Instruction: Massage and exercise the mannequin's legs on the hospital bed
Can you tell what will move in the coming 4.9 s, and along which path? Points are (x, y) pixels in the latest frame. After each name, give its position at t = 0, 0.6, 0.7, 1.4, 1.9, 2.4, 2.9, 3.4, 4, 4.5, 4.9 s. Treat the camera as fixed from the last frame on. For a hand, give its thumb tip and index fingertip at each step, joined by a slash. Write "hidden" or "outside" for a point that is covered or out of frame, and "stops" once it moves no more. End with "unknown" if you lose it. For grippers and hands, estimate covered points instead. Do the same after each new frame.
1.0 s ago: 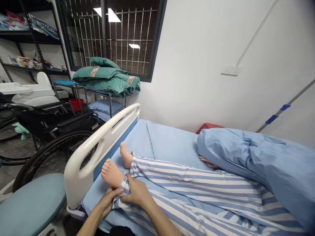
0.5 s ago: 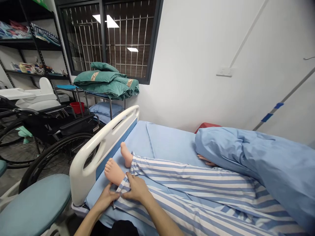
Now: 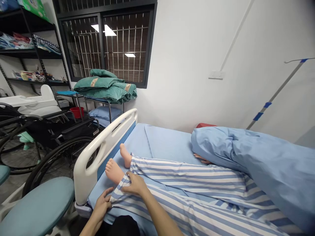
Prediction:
mannequin leg in striped pajamas: (187, 176) (187, 176) (187, 176) (185, 171) (187, 164) (198, 158) (209, 148) (194, 159) (195, 157) (212, 145) (207, 147)
left hand: (110, 207)/(114, 189) (137, 177)/(140, 174) (145, 169)/(148, 166) (140, 163)/(142, 159) (143, 152)/(144, 148) (150, 160)/(149, 154) (169, 169)/(168, 164) (144, 155)/(145, 151) (145, 156)/(146, 151) (173, 169)/(170, 163) (164, 168)/(163, 162)
right hand: (123, 191)/(126, 174) (173, 179)/(172, 181) (183, 186)/(183, 188) (184, 184)/(185, 185) (183, 184)/(182, 180) (189, 167)/(189, 168) (197, 165)/(202, 158) (186, 172)/(187, 169) (186, 170)/(187, 168) (198, 166)/(207, 157) (197, 166)/(202, 157)

